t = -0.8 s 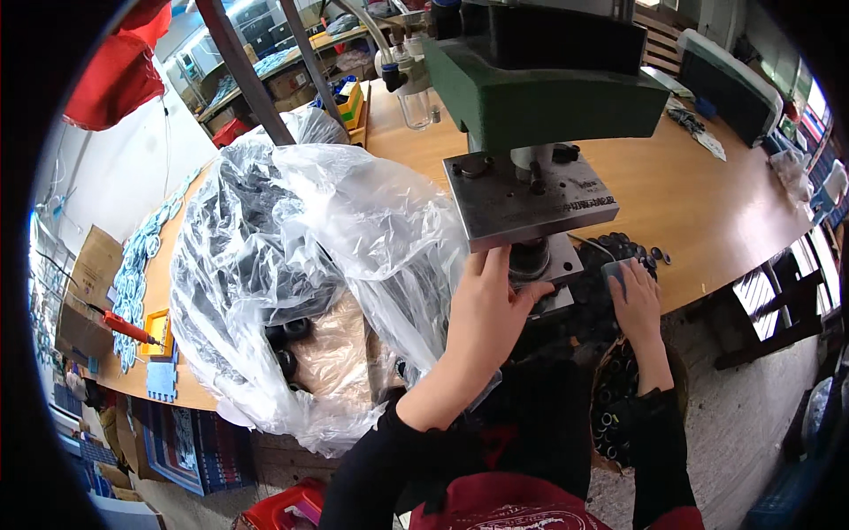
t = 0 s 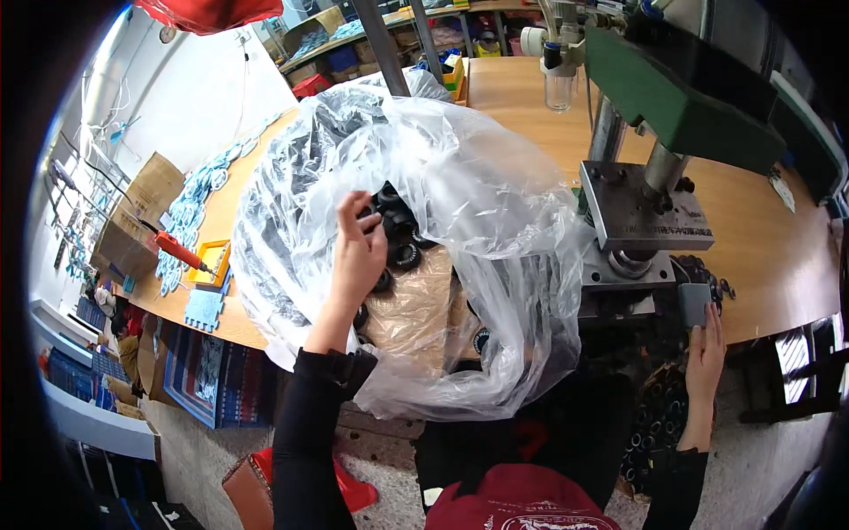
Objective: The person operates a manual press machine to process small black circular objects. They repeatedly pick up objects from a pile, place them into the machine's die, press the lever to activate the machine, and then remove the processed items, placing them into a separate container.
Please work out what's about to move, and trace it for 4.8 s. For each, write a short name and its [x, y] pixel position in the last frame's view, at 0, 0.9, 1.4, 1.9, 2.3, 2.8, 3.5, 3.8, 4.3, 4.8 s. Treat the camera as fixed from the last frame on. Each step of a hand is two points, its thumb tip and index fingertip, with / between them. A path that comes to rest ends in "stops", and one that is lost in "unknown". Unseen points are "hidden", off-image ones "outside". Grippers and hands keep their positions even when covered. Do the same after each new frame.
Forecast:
black plastic ring: [633, 257] [570, 229] hidden hidden hidden hidden hidden hidden hidden hidden
black plastic ring: [367, 215] [486, 321] [581, 246] [594, 240] [631, 253] [631, 253] [638, 244] [679, 331] hidden hidden
black plastic ring: hidden hidden hidden hidden hidden hidden [484, 324] [595, 257] [565, 269] [598, 246]
left hand: [390, 234]/[375, 195] [478, 351]/[484, 283] [576, 265]/[569, 218] [605, 260]/[589, 216] [609, 325]/[602, 271] [398, 276]/[411, 248] [501, 352]/[511, 284] [615, 289]/[600, 236] [607, 288]/[599, 240] [635, 265]/[620, 224]
right hand: [698, 328]/[708, 306] [595, 246]/[629, 220] [673, 403]/[697, 395] [684, 403]/[698, 394] [689, 310]/[701, 293] [686, 315]/[692, 295] [620, 246]/[648, 227] [663, 340]/[692, 319] [672, 436]/[704, 422] [683, 404]/[704, 388]

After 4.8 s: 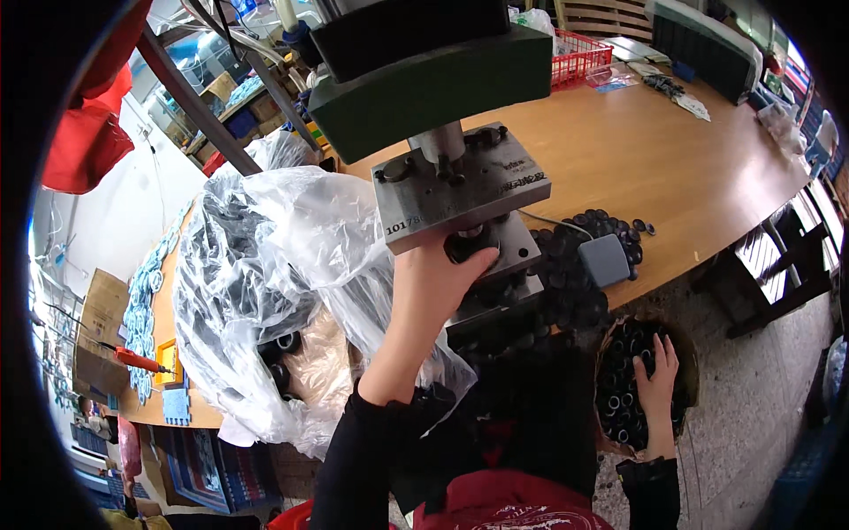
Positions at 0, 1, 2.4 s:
black plastic ring: [467, 244] [499, 247] [650, 331]
left hand: [493, 255]/[467, 219] [291, 344]/[292, 327] [492, 254]/[465, 222]
right hand: [638, 360]/[658, 335] [582, 268]/[583, 239] [641, 326]/[659, 302]

